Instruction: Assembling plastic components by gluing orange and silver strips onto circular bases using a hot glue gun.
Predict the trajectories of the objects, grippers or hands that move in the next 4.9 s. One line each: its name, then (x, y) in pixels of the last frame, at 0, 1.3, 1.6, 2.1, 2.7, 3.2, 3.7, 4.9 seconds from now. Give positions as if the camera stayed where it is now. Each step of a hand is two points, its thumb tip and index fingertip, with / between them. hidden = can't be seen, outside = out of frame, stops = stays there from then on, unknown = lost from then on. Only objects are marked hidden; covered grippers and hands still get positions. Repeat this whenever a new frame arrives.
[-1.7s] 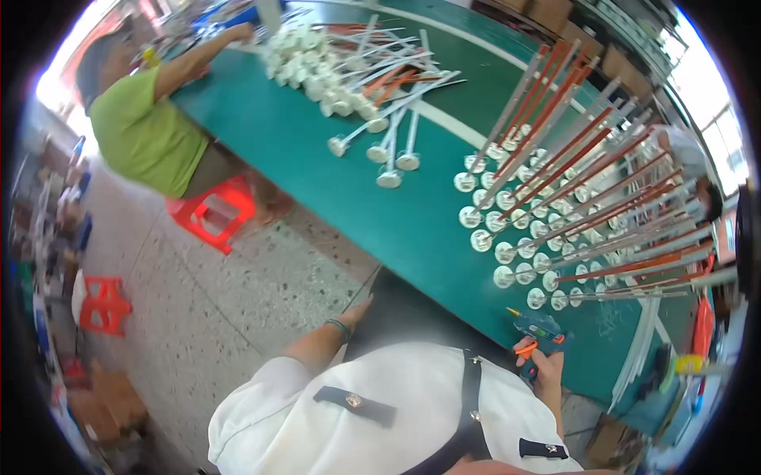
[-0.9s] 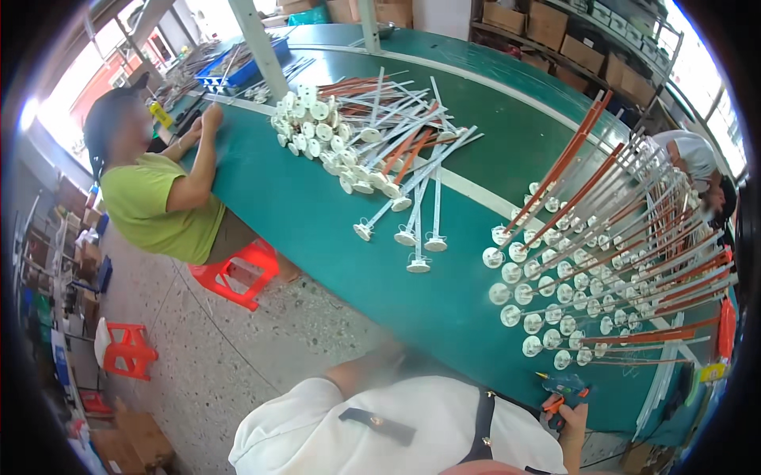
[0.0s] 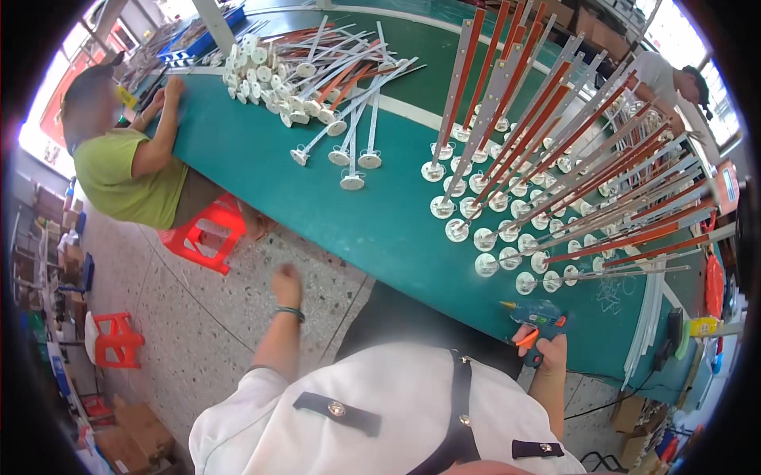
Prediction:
teal hot glue gun: (539, 319) (531, 319) (527, 321) (509, 322) (496, 308) stops
orange and silver strip with round white base: (373, 127) (386, 151) (338, 211) (478, 218) (504, 230) (503, 232) (481, 225) (474, 219)
left hand: (290, 266)/(291, 266) (373, 182)/(379, 175) (403, 242)/(406, 242) (473, 276)/(473, 267) (476, 280)/(475, 272) (472, 280)/(474, 274) (467, 270)/(481, 264) (462, 274)/(477, 271)
right hand: (536, 341)/(529, 313) (522, 344)/(523, 314) (519, 346)/(519, 316) (502, 342)/(507, 324) (487, 328)/(500, 317) stops

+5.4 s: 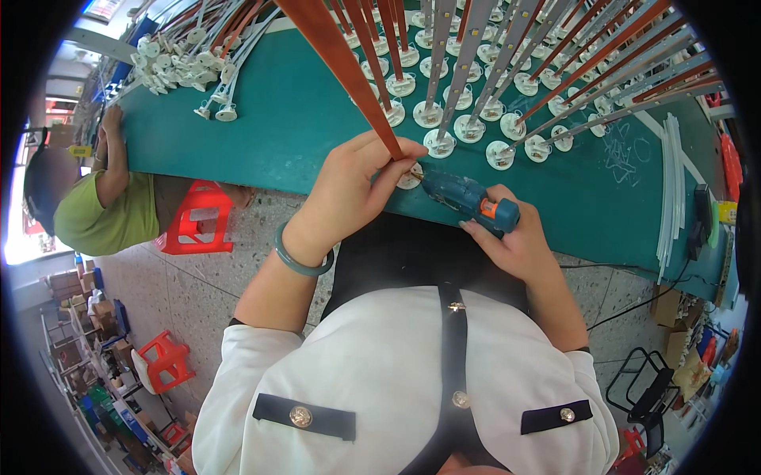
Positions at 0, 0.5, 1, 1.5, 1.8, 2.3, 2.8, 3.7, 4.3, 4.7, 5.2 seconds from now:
teal hot glue gun: (471, 201) (502, 195) (508, 191) (503, 195) (501, 195) (503, 196) (505, 191) (518, 183) (513, 189) (514, 194) (504, 201)
orange and silver strip with round white base: (351, 77) (220, 47) (282, 37) (294, 46) (302, 44) (287, 34) stops
orange and silver strip with round white base: hidden hidden hidden hidden hidden hidden hidden hidden (246, 45) (212, 134) (253, 153)
left hand: (405, 160)/(419, 151) (308, 82)/(313, 70) (328, 75)/(331, 60) (333, 74)/(332, 72) (336, 73)/(333, 69) (337, 109)/(320, 90) (268, 306)/(259, 295) (224, 55)/(212, 48) (211, 85)/(210, 89) (215, 164)/(231, 157) (375, 167)/(377, 161)
right hand: (466, 228)/(482, 208) (495, 224)/(496, 203) (501, 220)/(500, 191) (498, 227)/(498, 199) (493, 226)/(494, 204) (493, 223)/(495, 201) (498, 225)/(500, 191) (512, 214)/(512, 179) (505, 219)/(505, 184) (504, 224)/(505, 189) (496, 230)/(497, 203)

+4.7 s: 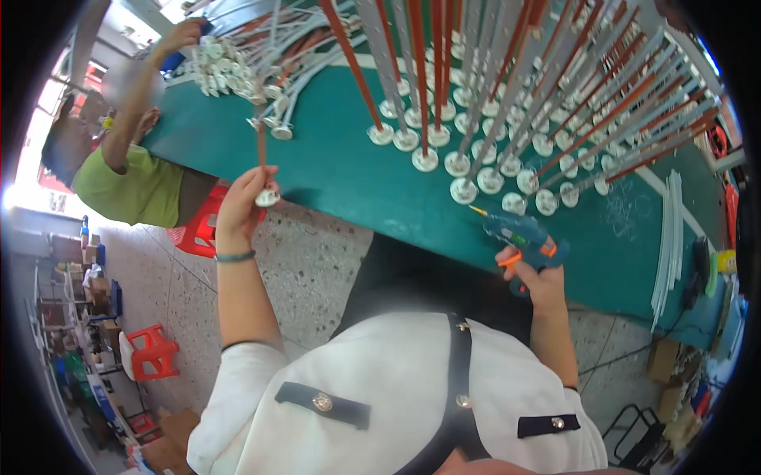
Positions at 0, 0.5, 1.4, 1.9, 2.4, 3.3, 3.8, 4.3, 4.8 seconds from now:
teal hot glue gun: (523, 237) (514, 242) (474, 224) (475, 227) (488, 229) (493, 230) (482, 240) (484, 237) (476, 232)
orange and silver strip with round white base: (262, 142) (316, 172) (427, 138) (431, 132) (408, 124) (326, 226) (430, 145) (425, 144) (426, 136)
left hand: (260, 170)/(274, 168) (408, 199)/(411, 194) (427, 194)/(431, 189) (428, 194)/(426, 190) (409, 189)/(419, 182) (411, 204)/(418, 188) (423, 197)/(436, 176) (424, 201)/(427, 193) (425, 201)/(426, 194)
right hand: (512, 263)/(516, 232) (504, 267)/(508, 243) (466, 246)/(479, 234) (468, 247)/(483, 236) (479, 256)/(486, 241) (485, 256)/(488, 241) (475, 263)/(481, 249) (480, 257)/(489, 245) (471, 253)/(481, 240)

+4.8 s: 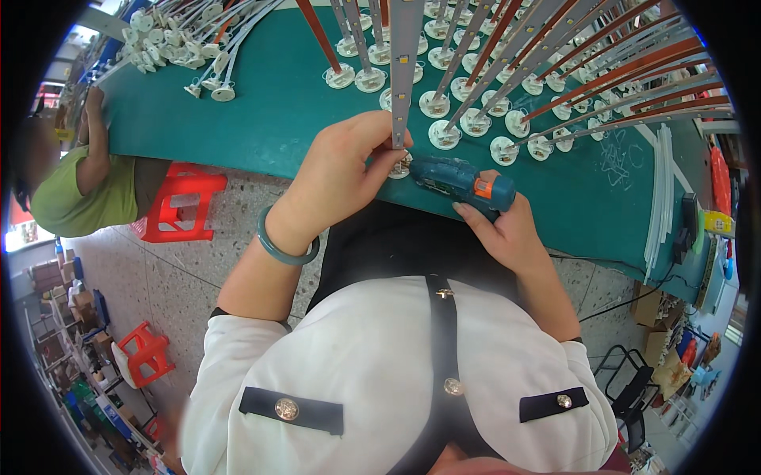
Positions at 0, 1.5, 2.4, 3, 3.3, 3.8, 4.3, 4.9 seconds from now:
teal hot glue gun: (463, 183) (463, 183) (504, 178) (513, 187) (522, 184) (532, 180) (522, 177) (503, 190)
orange and silver strip with round white base: (403, 69) (380, 54) (313, 23) (325, 32) stops
orange and silver strip with round white base: hidden hidden hidden hidden hidden (252, 0) (129, 30) (414, 61)
left hand: (400, 152)/(401, 143) (395, 149)/(400, 140) (355, 94)/(350, 77) (349, 164)/(331, 164) (200, 114)/(194, 123) (226, 28)/(216, 28) (166, 36)/(163, 40) (411, 152)/(416, 145)
right hand: (459, 208)/(468, 192) (459, 208)/(473, 196) (494, 209)/(492, 187) (503, 218)/(502, 187) (515, 215)/(505, 189) (520, 212)/(513, 186) (514, 213)/(508, 179) (495, 217)/(497, 196)

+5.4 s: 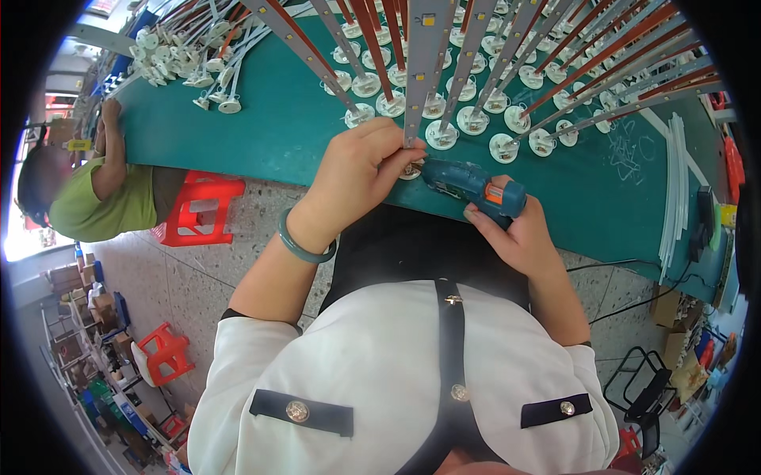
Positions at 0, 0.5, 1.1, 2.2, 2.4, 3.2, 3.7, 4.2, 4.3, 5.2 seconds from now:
teal hot glue gun: (472, 188) (470, 183) (481, 186) (470, 188) (469, 187) (501, 190) (508, 190) (499, 191) (504, 192) (507, 191)
orange and silver strip with round white base: (419, 77) (421, 77) (302, 94) (366, 85) (361, 82) (391, 59) (490, 231) (477, 231) (390, 275) outside
left hand: (418, 154)/(412, 149) (416, 152)/(413, 147) (401, 154)/(417, 144) (388, 158)/(401, 152) (386, 156)/(399, 151) (398, 116)/(410, 102) (402, 161)/(409, 131) (383, 150)/(394, 137) (349, 140)/(355, 127) (320, 21)/(319, 14)
right hand: (469, 217)/(481, 198) (467, 211)/(480, 193) (475, 215)/(484, 202) (466, 217)/(481, 202) (464, 217)/(479, 200) (492, 222)/(502, 213) (501, 219)/(507, 206) (492, 220)/(503, 213) (494, 220)/(505, 213) (500, 222)/(505, 210)

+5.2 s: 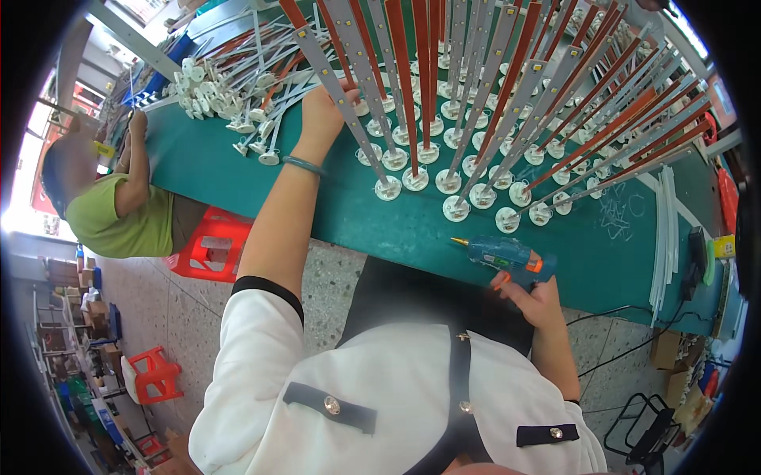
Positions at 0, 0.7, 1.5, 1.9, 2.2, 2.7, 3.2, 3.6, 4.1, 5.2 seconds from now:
teal hot glue gun: (509, 258) (514, 260) (511, 261) (512, 258) (510, 261) (516, 263) (525, 262) (523, 261) (523, 257) (514, 261)
orange and silver strip with round white base: (340, 57) (331, 68) (332, 65) (321, 57) (315, 54) (331, 38) (352, 40) (357, 40) (354, 31) hidden
orange and silver strip with round white base: hidden hidden hidden hidden hidden hidden hidden hidden (296, 79) (200, 156)
left hand: (356, 93)/(355, 86) (349, 96)/(334, 99) (348, 101)/(351, 97) (353, 103)/(339, 98) (360, 125)/(337, 121) (361, 90)/(360, 85) (373, 84)/(368, 79) (368, 83)/(362, 74) (271, 98)/(264, 92) (264, 156)/(270, 149)
right hand: (502, 285)/(506, 274) (507, 285)/(509, 270) (501, 287)/(507, 277) (503, 285)/(508, 273) (502, 286)/(508, 277) (506, 289)/(508, 269) (513, 290)/(515, 258) (513, 289)/(514, 256) (516, 286)/(515, 257) (506, 288)/(507, 263)

